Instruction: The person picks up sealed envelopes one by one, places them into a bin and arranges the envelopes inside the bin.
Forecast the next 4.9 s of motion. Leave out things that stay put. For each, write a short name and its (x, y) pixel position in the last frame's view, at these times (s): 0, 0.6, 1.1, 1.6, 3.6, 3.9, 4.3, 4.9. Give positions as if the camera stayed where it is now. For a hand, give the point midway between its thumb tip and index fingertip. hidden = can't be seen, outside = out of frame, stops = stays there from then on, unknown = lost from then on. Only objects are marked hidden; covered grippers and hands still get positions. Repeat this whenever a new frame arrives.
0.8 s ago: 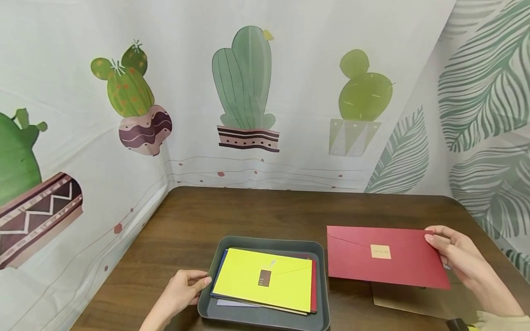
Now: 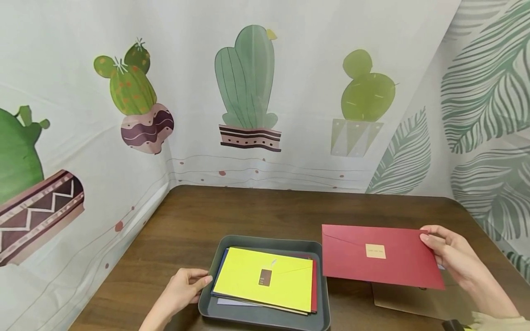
red envelope with square gold sticker: (378, 255) (377, 257) (373, 259) (369, 259) hidden (349, 264) (345, 263) (338, 264)

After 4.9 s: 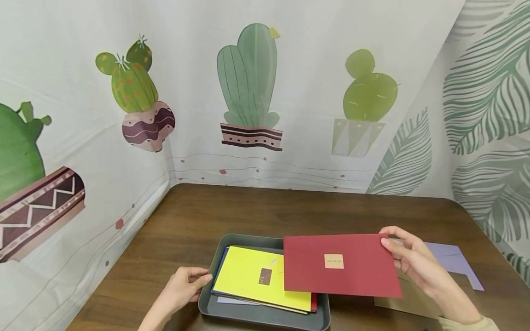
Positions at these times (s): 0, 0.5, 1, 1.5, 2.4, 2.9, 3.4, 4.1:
red envelope with square gold sticker: (339, 264) (332, 266) (321, 267) (313, 270) (294, 268) (286, 272) (275, 272) (268, 275)
right hand: (374, 239) (367, 241) (357, 243) (348, 245) (329, 245) (319, 248) (309, 250) (310, 248)

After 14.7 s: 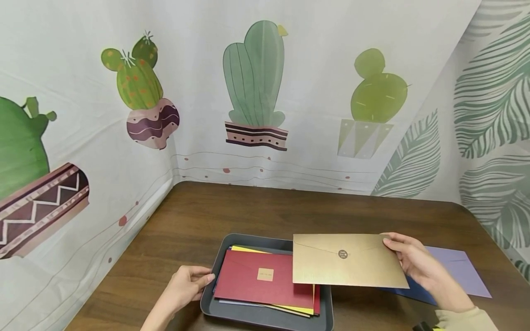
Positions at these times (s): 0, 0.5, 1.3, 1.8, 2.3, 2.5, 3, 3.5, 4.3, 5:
gold envelope with round seal: (346, 259) (343, 260) (334, 261) (324, 263) (310, 269) (307, 269) (293, 270) (282, 271) (272, 275) (263, 281)
right hand: (374, 238) (370, 238) (363, 238) (352, 239) (338, 243) (335, 244) (323, 246) (313, 249) (304, 252) (318, 243)

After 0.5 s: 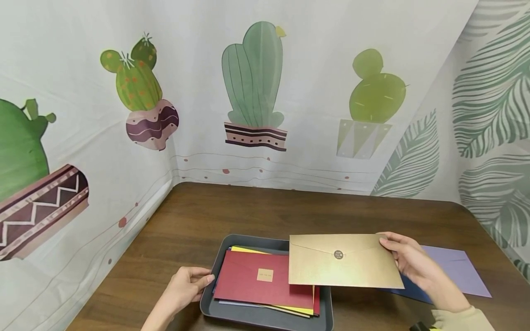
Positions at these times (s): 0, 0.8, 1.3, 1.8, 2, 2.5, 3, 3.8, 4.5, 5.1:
gold envelope with round seal: (342, 260) (334, 261) (324, 263) (309, 269) (306, 269) (293, 271) (282, 271) (272, 275) (262, 281) (262, 281)
right hand: (370, 238) (363, 238) (352, 239) (337, 243) (335, 244) (323, 246) (312, 249) (303, 252) (318, 244) (357, 241)

